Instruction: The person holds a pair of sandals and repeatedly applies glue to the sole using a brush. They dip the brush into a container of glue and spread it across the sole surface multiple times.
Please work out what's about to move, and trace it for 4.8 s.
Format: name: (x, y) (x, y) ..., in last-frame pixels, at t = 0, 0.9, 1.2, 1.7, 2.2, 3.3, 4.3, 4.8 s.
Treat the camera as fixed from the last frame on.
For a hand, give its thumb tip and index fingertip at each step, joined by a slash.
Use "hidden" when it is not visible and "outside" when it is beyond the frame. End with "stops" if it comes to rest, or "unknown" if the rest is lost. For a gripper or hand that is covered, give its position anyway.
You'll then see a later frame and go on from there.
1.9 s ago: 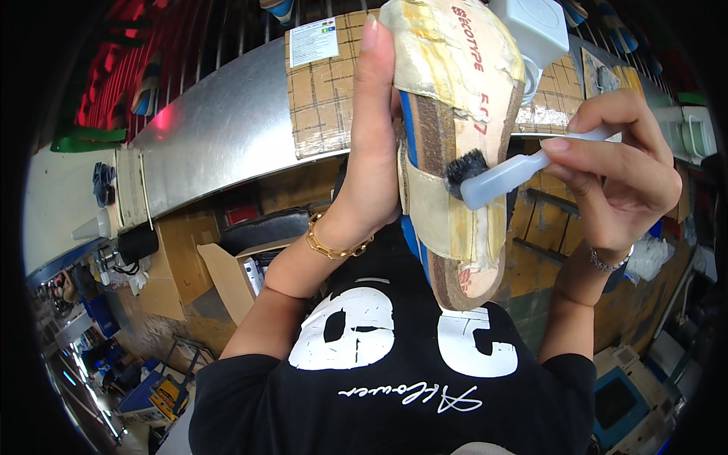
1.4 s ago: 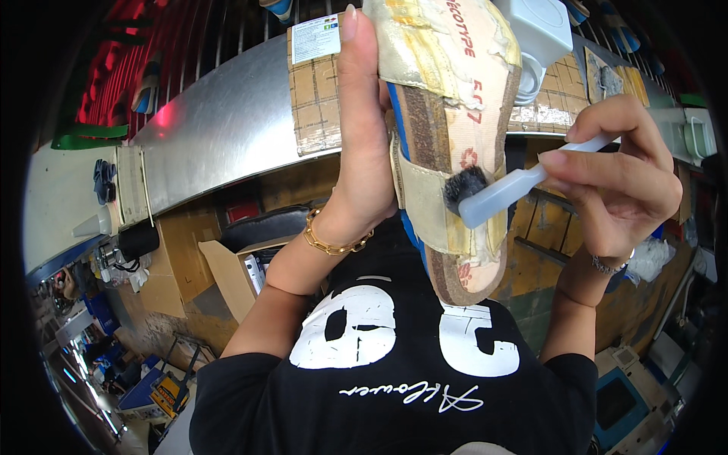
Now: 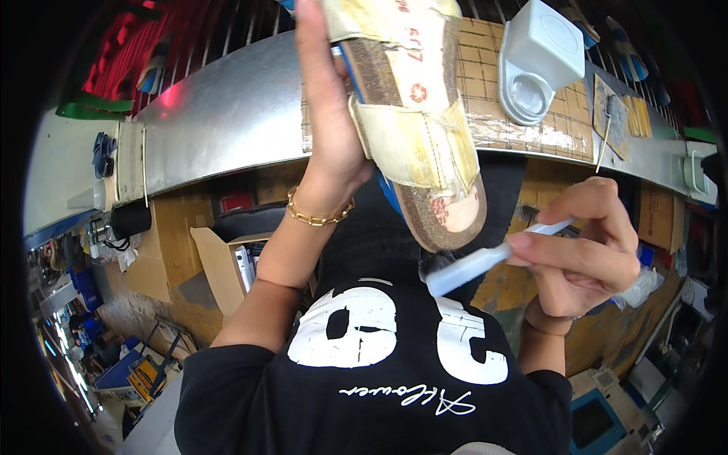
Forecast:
white-handled glue brush with black bristles: (496, 255) (490, 261) (514, 263) (502, 150) (459, 131) (616, 125) (581, 137) (554, 106)
cream-strapped cork sandal on a blue last: (412, 102) (446, 148) (436, 147) (443, 127) (445, 129) (195, 24) stops
cream-strapped cork sandal on a blue last: hidden hidden hidden hidden hidden outside outside (297, 65)
left hand: (282, 19)/outside (384, 8)/(480, 39) (382, 9)/(480, 43) (394, 16)/(466, 45) (409, 29)/(468, 59) (171, 28)/(197, 18) outside (171, 109)/(274, 6)
right hand: (510, 242)/(517, 231) (502, 241)/(503, 226) (515, 246)/(518, 221) (524, 153)/(530, 124) (459, 163)/(452, 139) (607, 128)/(619, 137) (589, 151)/(593, 140) (563, 121)/(565, 112)

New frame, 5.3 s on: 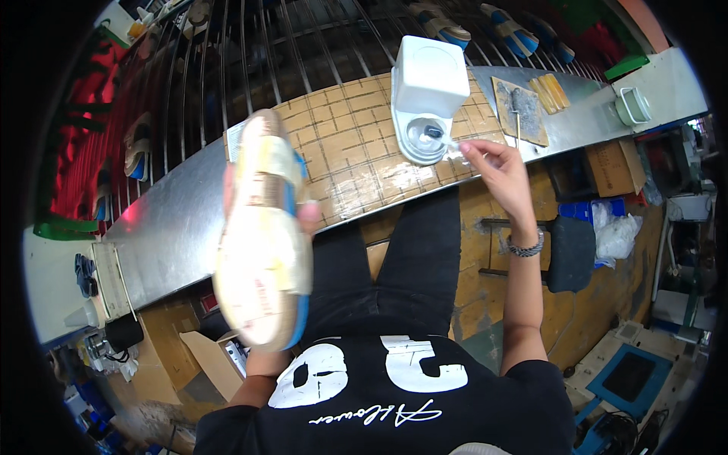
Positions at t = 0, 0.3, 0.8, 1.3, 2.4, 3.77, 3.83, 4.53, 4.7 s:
white-handled glue brush with black bristles: (452, 143) (477, 138) (446, 138) (463, 173) (442, 182) (437, 229) (439, 236) (434, 256) (432, 267)
cream-strapped cork sandal on a blue last: (264, 227) (364, 223) (387, 230) (385, 233) (361, 220) (354, 206) (353, 205) (357, 199) (358, 201)
left hand: (306, 202)/(245, 165) (385, 214)/(306, 162) (353, 209)/(324, 155) (369, 236)/(337, 185) (348, 199)/(297, 161) (349, 182)/(272, 137) (349, 178)/(270, 135) (353, 171)/(280, 122) (355, 174)/(284, 120)
right hand: (464, 148)/(460, 147) (483, 152)/(491, 131) (464, 151)/(465, 129) (480, 181)/(474, 155) (464, 196)/(464, 172) (446, 229)/(442, 204) (446, 239)/(442, 214) (437, 262)/(435, 245) (445, 267)/(432, 256)

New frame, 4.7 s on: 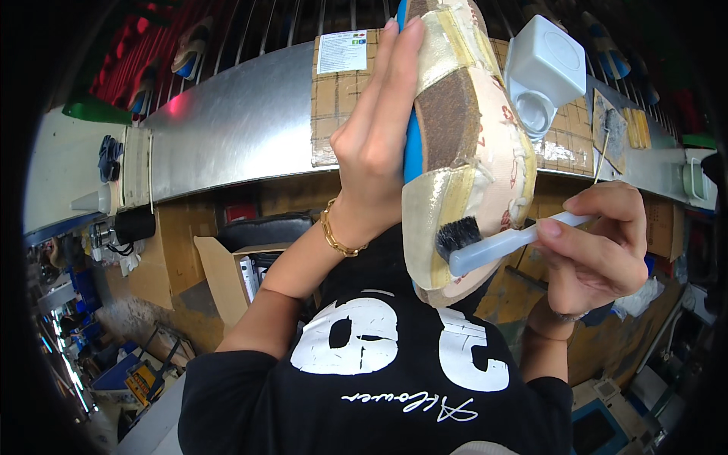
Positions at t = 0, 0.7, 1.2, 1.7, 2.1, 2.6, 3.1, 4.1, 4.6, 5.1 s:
white-handled glue brush with black bristles: (521, 238) (522, 248) (478, 283) (491, 278) (511, 235) (534, 260) (555, 122) (559, 165) (588, 158) (581, 185)
cream-strapped cork sandal on a blue last: (464, 139) (461, 145) (445, 135) (434, 147) (431, 153) (407, 153) (364, 133) (496, 174) (508, 177) (509, 182)
left hand: (462, 113)/(412, 25) (459, 125)/(410, 33) (441, 116)/(405, 36) (444, 122)/(427, 47) (442, 121)/(421, 53) (444, 157)/(400, 71) (272, 68)/(417, 71) (448, 111)/(503, 130) (476, 153)/(504, 160) (478, 153)/(502, 167)
right hand: (526, 244)/(534, 224) (518, 260)/(543, 239) (499, 272)/(505, 259) (509, 270)/(516, 262) (515, 248)/(531, 232) (536, 242)/(546, 223) (564, 132)/(566, 128) (569, 166)/(585, 150) (598, 166)/(615, 150) (583, 189)/(602, 169)

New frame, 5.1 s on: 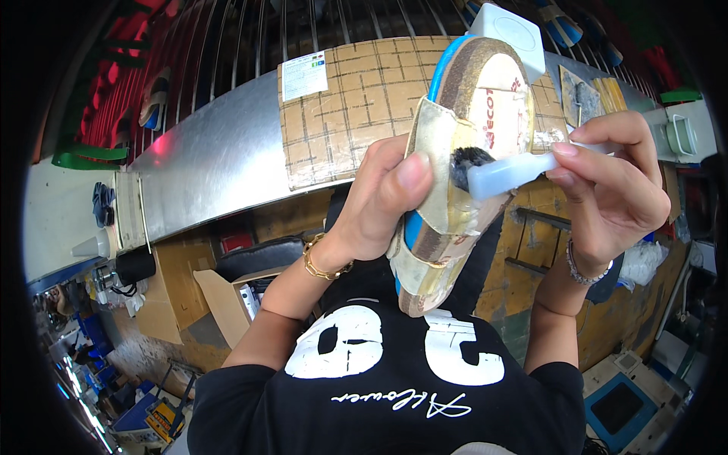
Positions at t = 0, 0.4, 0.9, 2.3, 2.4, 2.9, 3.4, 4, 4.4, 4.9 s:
white-handled glue brush with black bristles: (537, 164) (527, 175) (517, 181) (501, 155) (500, 155) (499, 173) (494, 209) (493, 197) (483, 217) (486, 202)
cream-strapped cork sandal on a blue last: (461, 176) (457, 178) (447, 184) (431, 180) (428, 172) (424, 171) (412, 164) (353, 131) (340, 134) (345, 136)
left hand: (410, 156)/(461, 162) (407, 131)/(468, 142) (388, 95)/(470, 103) (335, 84)/(442, 79) (334, 77)/(444, 75) (319, 81)/(444, 70) (286, 84)/(420, 65) (235, 105)/(309, 38) (210, 131)/(273, 50) (214, 129)/(288, 48)
right hand: (542, 167)/(555, 143) (534, 183)/(544, 150) (528, 186)/(535, 162) (509, 155)/(514, 133) (513, 155)/(513, 133) (517, 174)/(511, 150) (509, 216)/(507, 183) (493, 198)/(497, 174) (482, 233)/(494, 204) (488, 218)/(498, 187)

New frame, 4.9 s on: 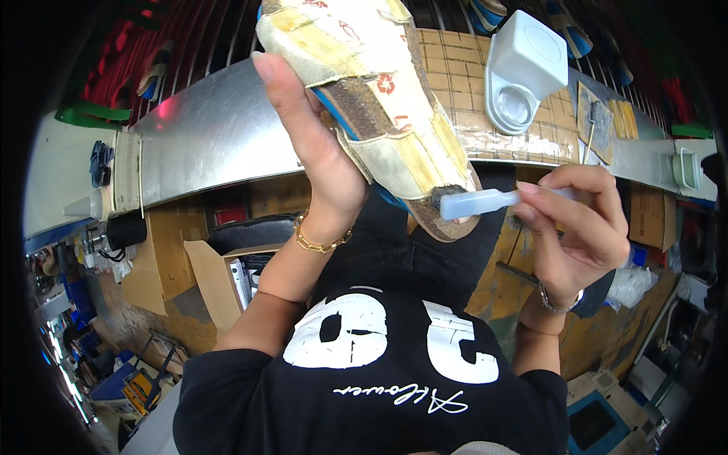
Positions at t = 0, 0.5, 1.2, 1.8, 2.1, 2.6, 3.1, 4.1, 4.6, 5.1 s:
white-handled glue brush with black bristles: (506, 199) (480, 221) (473, 228) (471, 231) (466, 235) (500, 67) (550, 137) (569, 141) (547, 136) (543, 132)
cream-strapped cork sandal on a blue last: (375, 111) (404, 124) (431, 150) (427, 153) (415, 141) (418, 134) outside (270, 0) stops
left hand: (241, 81)/(327, 17) (310, 32)/(430, 34) (371, 27)/(476, 54) (360, 27)/(463, 50) (344, 28)/(447, 44) (364, 49)/(432, 62) outside outside outside outside
right hand: (504, 215)/(521, 185) (489, 241)/(496, 202) (483, 232)/(489, 213) (483, 231)/(487, 214) (481, 238)/(482, 217) (519, 83)/(519, 66) (559, 142)/(535, 132) (576, 136)/(565, 131) (557, 129)/(538, 127) (549, 122)/(532, 128)

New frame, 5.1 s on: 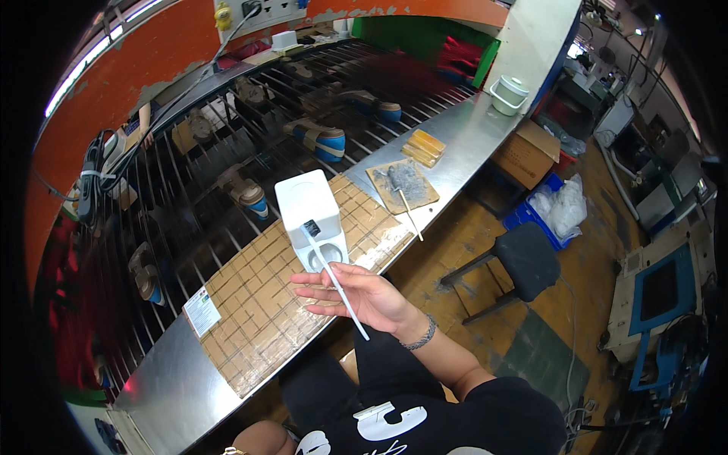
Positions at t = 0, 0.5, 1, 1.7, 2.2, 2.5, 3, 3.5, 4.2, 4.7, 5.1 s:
white-handled glue brush with black bristles: (334, 279) (333, 280) (341, 298) (327, 302) (327, 306) (322, 307) (324, 307) (318, 310) (325, 307) (318, 311) (316, 312)
right hand: (334, 266)/(324, 286) (336, 267)/(321, 284) (348, 277)/(333, 304) (331, 301)/(312, 304) (332, 301)/(311, 308) (324, 306)/(305, 306) (323, 300)/(308, 301) (320, 309)/(304, 307) (324, 302)/(310, 303) (318, 313)/(305, 308) (316, 313)/(305, 308)

